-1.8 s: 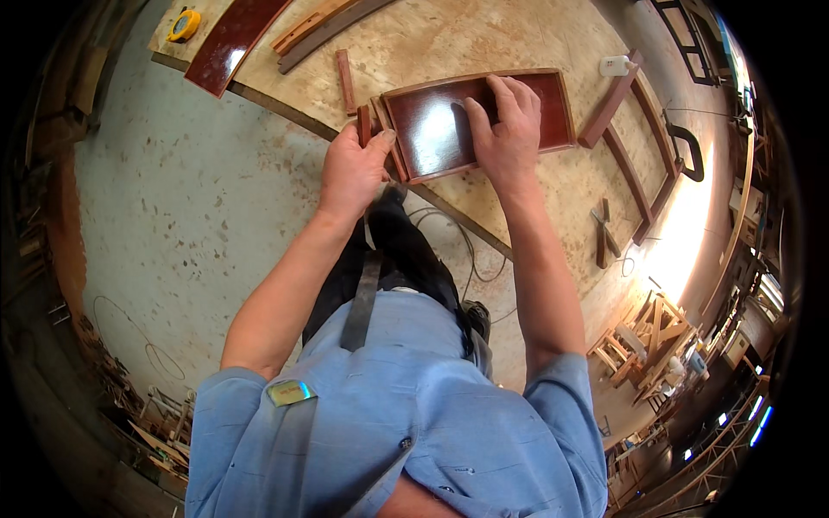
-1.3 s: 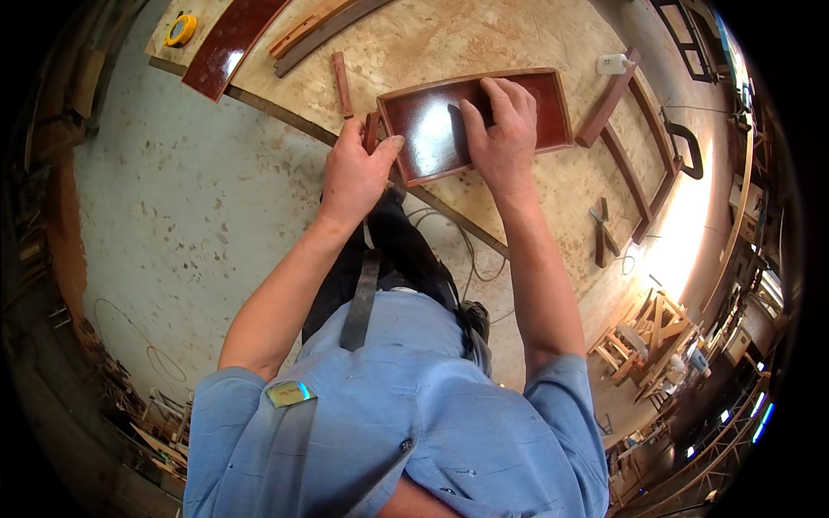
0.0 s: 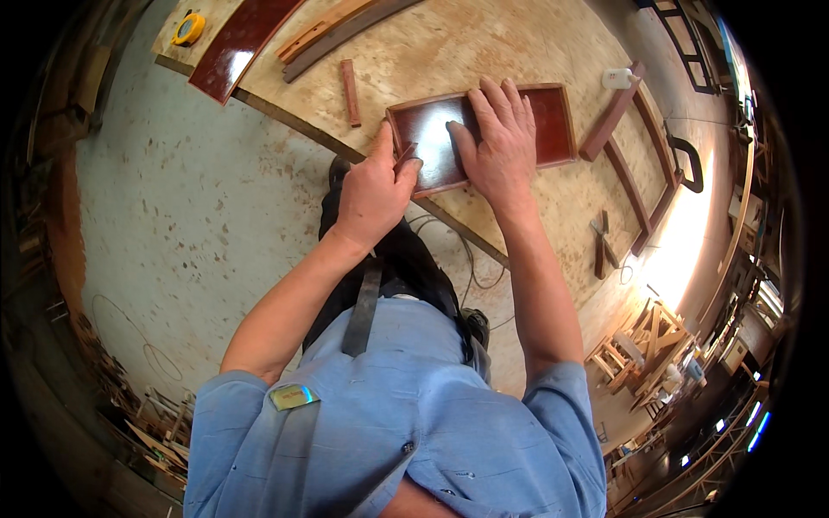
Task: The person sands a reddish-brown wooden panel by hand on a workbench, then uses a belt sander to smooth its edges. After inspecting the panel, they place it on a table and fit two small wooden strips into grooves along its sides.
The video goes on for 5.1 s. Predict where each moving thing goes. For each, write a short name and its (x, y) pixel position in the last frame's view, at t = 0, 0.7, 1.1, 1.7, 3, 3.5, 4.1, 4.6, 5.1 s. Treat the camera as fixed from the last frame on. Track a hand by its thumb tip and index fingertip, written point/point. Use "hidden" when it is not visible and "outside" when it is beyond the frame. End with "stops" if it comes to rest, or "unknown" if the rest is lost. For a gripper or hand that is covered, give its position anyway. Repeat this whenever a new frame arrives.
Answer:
small wooden strip: hidden (342, 123) (335, 108) stops
small wooden strip: (404, 158) (331, 131) (317, 111) (362, 170) (390, 165) (395, 163) (393, 148) (367, 148) (344, 148)
left hand: (416, 164)/(385, 126) (348, 131)/(346, 134) (328, 110)/(314, 112) (356, 142)/(373, 141) (384, 131)/(391, 148) (391, 137)/(395, 137) (398, 147)/(393, 138) (408, 153)/(387, 142) (346, 143)/(353, 138)

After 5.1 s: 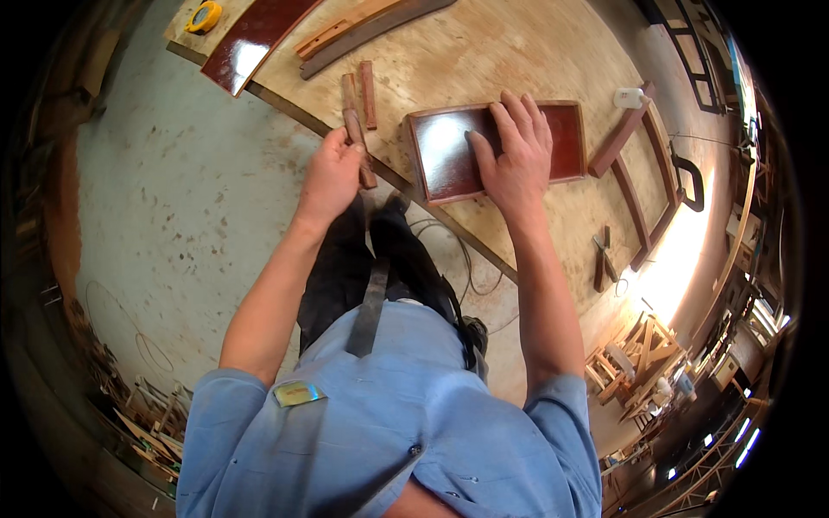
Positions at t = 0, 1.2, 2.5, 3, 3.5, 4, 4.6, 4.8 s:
glossy reddish-brown wooden panel: (496, 149) (501, 145) (496, 129) stops
small wooden strip: (359, 149) (355, 111) (355, 111) (355, 111) (355, 111) hidden hidden hidden
left hand: (360, 144)/(368, 139) (397, 166)/(386, 144) (378, 161)/(380, 148) (388, 207)/(391, 208) (302, 264)/(293, 245) (315, 303)/(299, 298) (442, 307)/(428, 312) (471, 305)/(456, 308)
right hand: (479, 134)/(496, 105) (523, 170)/(540, 153) (430, 295)/(424, 287) (414, 325)/(409, 319) (385, 353)/(381, 349) (376, 362)/(375, 356) (466, 381)/(463, 373) (485, 389)/(480, 390)

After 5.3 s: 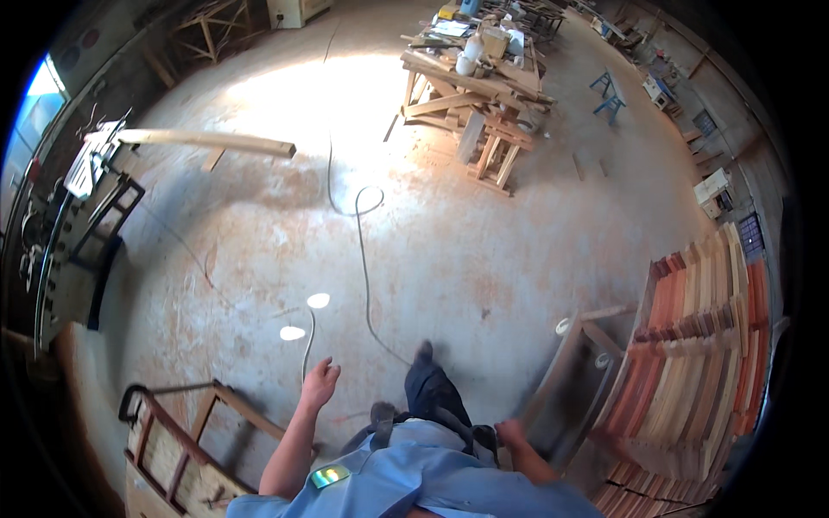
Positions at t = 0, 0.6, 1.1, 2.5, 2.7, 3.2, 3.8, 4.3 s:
left hand: (336, 368)/(329, 361) (331, 113)/(328, 116) (313, 44)/(309, 47) (347, 12)/(345, 13) (367, 11)/(365, 12) outside outside outside
right hand: (495, 426)/(496, 432) (429, 146)/(426, 149) (379, 73)/(376, 76) (415, 17)/(413, 17) (427, 5)/(425, 8) (446, 5)/(444, 7) outside outside

